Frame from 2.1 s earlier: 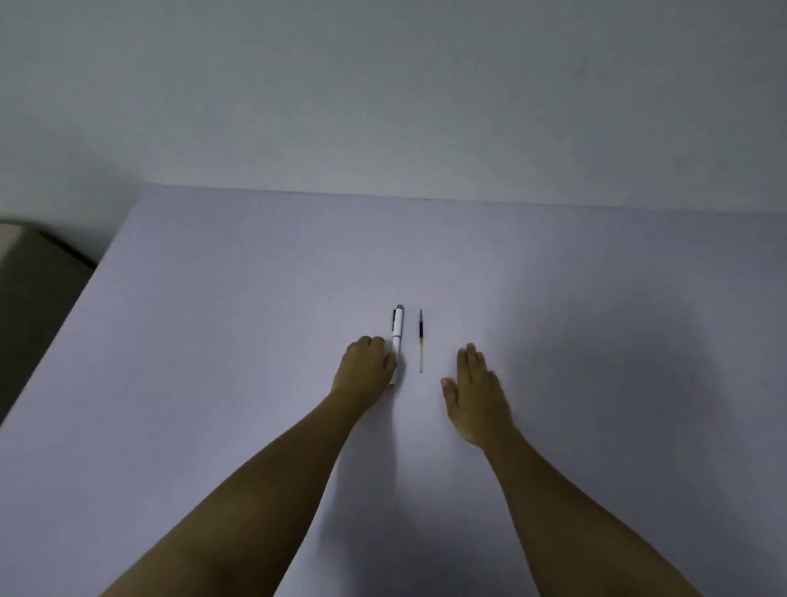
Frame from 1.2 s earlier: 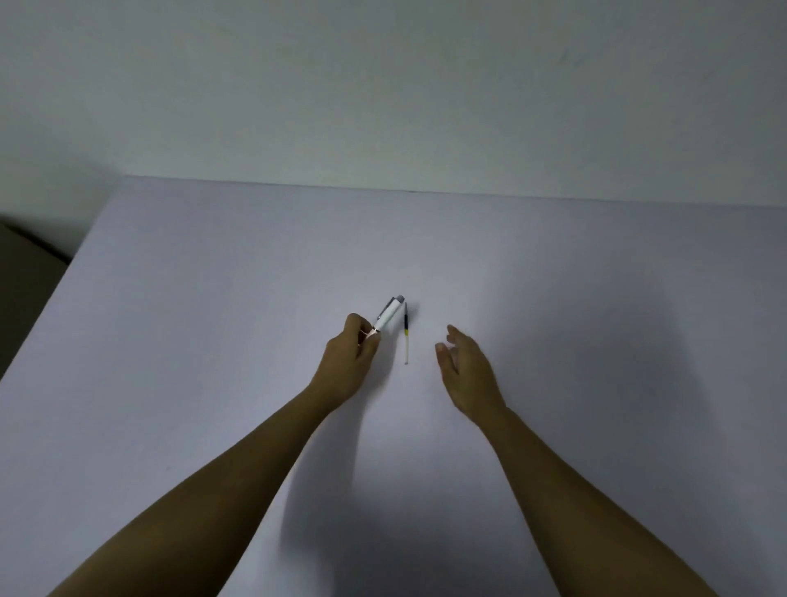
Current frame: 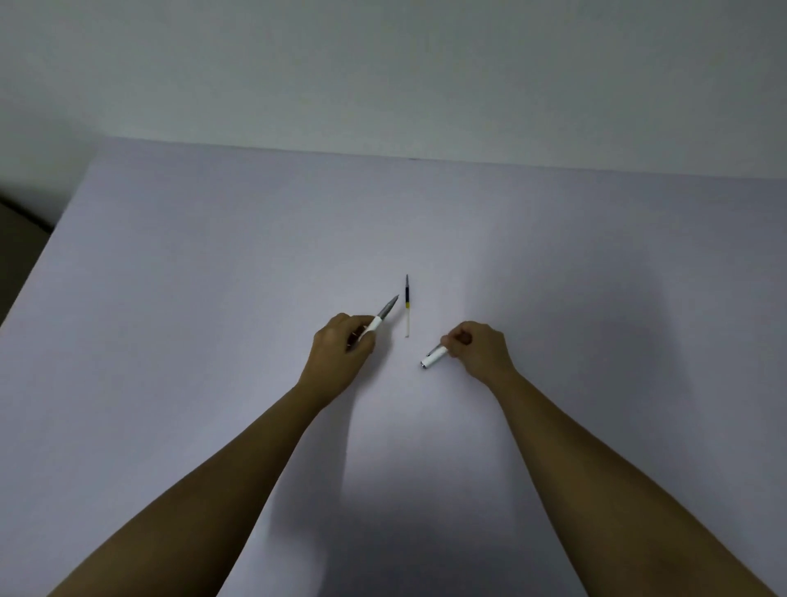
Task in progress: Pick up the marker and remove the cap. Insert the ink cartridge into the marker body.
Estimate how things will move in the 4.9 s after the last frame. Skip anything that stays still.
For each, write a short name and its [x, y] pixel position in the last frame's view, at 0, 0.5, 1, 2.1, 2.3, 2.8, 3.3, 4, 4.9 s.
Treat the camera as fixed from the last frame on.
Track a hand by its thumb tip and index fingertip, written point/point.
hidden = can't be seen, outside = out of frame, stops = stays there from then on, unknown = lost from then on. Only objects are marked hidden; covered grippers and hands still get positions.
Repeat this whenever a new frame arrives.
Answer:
white pen barrel: [371, 326] [372, 319] [386, 327] [396, 324] [398, 329] [398, 331] [400, 320] stops
metal pen tip section: [387, 308] [389, 301] [419, 323] [436, 324] [428, 329] [440, 328] [444, 316] [446, 313] [439, 313]
left hand: [369, 332]/[376, 324] [368, 325]/[374, 314] [372, 335]/[383, 317] [382, 324]/[381, 333] [382, 325]/[377, 343] [380, 325]/[371, 350] [382, 315]/[376, 343] stops
right hand: [443, 338]/[448, 346] [448, 333]/[454, 339] [422, 294]/[423, 307] [426, 323]/[421, 318] [428, 328]/[426, 326] [428, 336]/[428, 323] [430, 324]/[435, 311] [437, 323]/[430, 295] [440, 306]/[445, 314]

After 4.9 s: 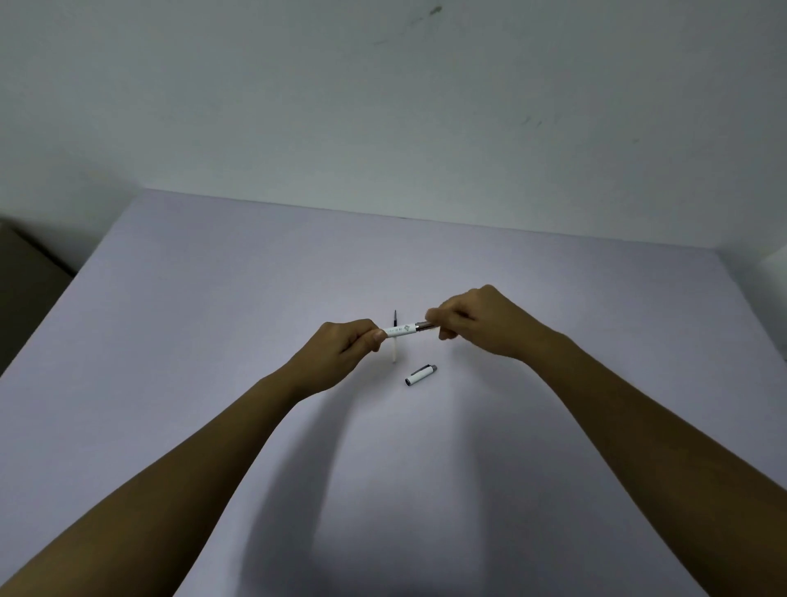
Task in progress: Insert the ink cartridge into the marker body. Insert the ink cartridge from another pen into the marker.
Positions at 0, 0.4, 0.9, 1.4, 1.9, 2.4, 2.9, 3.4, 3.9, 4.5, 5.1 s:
white pen barrel: [395, 331] [399, 330] [397, 324] [390, 322] [396, 331] [381, 326] [367, 331] [384, 324] [361, 329] [354, 325] [348, 321]
metal pen tip section: [425, 325] [425, 326] [428, 316] [432, 300] [442, 262] [434, 381] [422, 387] stops
white ink cartridge: hidden hidden hidden [416, 309] [413, 304] [393, 299] [379, 305] [393, 299] [413, 307] [416, 342] hidden
clear ink cartridge with black and yellow fill: [395, 340] [395, 340] [395, 340] [395, 340] [395, 340] [395, 340] [395, 340] [395, 340] [395, 340] [395, 340] [387, 326]
left hand: [382, 328]/[377, 353] [381, 327]/[379, 352] [382, 324]/[381, 349] [375, 326]/[384, 343] [392, 347]/[393, 350] [378, 342]/[379, 347] [365, 347]/[367, 349] [382, 341]/[380, 349] [359, 342]/[351, 354] [352, 338]/[348, 347] [347, 333]/[340, 342]
right hand: [426, 322]/[429, 330] [427, 324]/[429, 329] [426, 301]/[433, 319] [433, 291]/[439, 284] [450, 249]/[461, 238] [441, 370]/[447, 374] [434, 374]/[445, 377] [401, 287]/[398, 285] [422, 278]/[422, 281] [413, 311]/[420, 311] [392, 321]/[399, 315]

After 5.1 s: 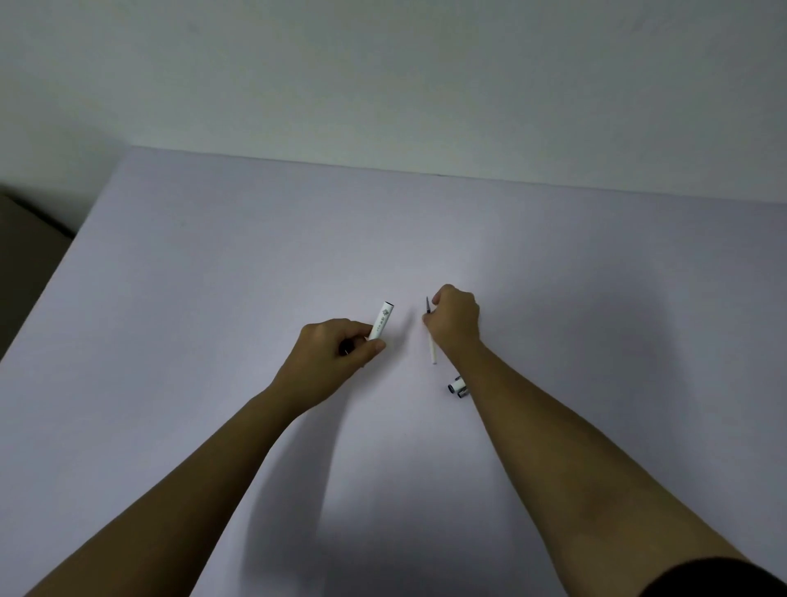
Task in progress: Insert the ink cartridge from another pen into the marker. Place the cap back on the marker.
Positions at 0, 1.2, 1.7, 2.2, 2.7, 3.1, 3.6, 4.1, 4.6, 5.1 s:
white pen barrel: [380, 324] [421, 324] [418, 315] [407, 331] [418, 336] [432, 347] [435, 347] [433, 349] [437, 346] [434, 358]
metal pen tip section: [464, 393] [464, 393] [464, 393] [469, 393] [492, 415] [516, 336] [512, 316] [499, 329] [481, 350] [478, 359]
clear ink cartridge with black and yellow fill: [430, 330] [483, 334] [468, 314] [454, 325] [469, 336] [493, 358] [503, 364] [502, 373] hidden hidden
left hand: [379, 340]/[371, 351] [410, 333]/[412, 341] [409, 326]/[412, 332] [399, 341]/[404, 346] [409, 347]/[413, 355] [422, 355]/[428, 359] [426, 355]/[426, 365] [419, 355]/[426, 357] [418, 351]/[428, 352] [418, 359]/[415, 373]
right hand: [432, 311]/[440, 303] [477, 272]/[467, 275] [500, 329]/[499, 331] [467, 388]/[488, 375] [493, 394]/[503, 379] [526, 329]/[529, 326] [525, 309]/[526, 303] [506, 317]/[511, 309] [486, 343]/[490, 337] [484, 358]/[479, 352]

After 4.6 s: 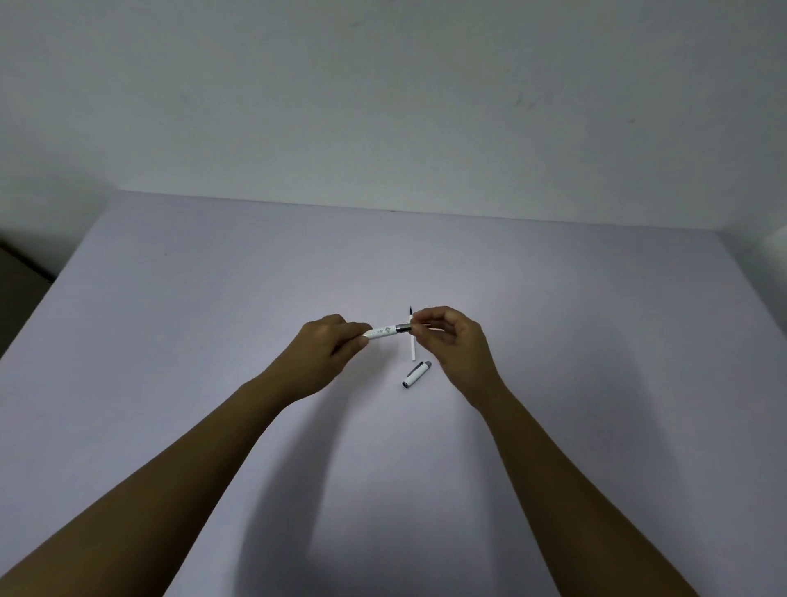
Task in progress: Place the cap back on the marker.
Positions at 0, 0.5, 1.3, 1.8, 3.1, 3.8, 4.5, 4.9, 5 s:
left hand: [362, 336]/[372, 338] [361, 339]/[361, 353] [361, 344]/[360, 357] [361, 337]/[363, 341] [367, 327]/[370, 331] [367, 332]/[369, 337] [365, 330]/[366, 335] [368, 331]/[369, 333] [366, 333]/[371, 331]

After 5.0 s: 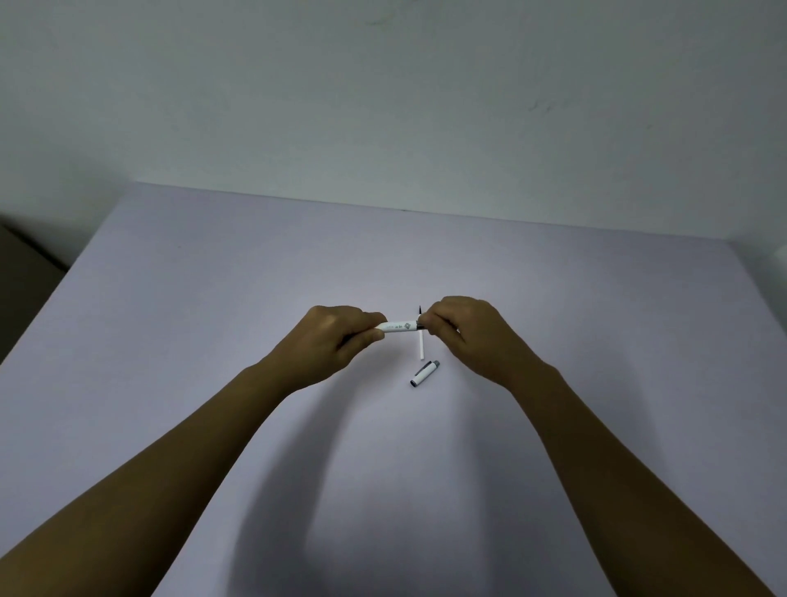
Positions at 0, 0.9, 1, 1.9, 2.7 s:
white pen barrel: [395, 326] [366, 334] [365, 335] [372, 337] [388, 339]
white pen cap with clip: [424, 373] [427, 384] [426, 370] [408, 326] [393, 316]
metal pen tip section: [422, 325] [399, 326] [398, 328] hidden hidden
left hand: [380, 329]/[384, 327] [354, 335]/[350, 347] [354, 337]/[349, 349] [360, 339]/[347, 358] [387, 344]/[379, 360]
right hand: [425, 314]/[424, 331] [430, 368]/[438, 366] [431, 356]/[438, 355] [419, 322]/[416, 315] [435, 367]/[450, 344]

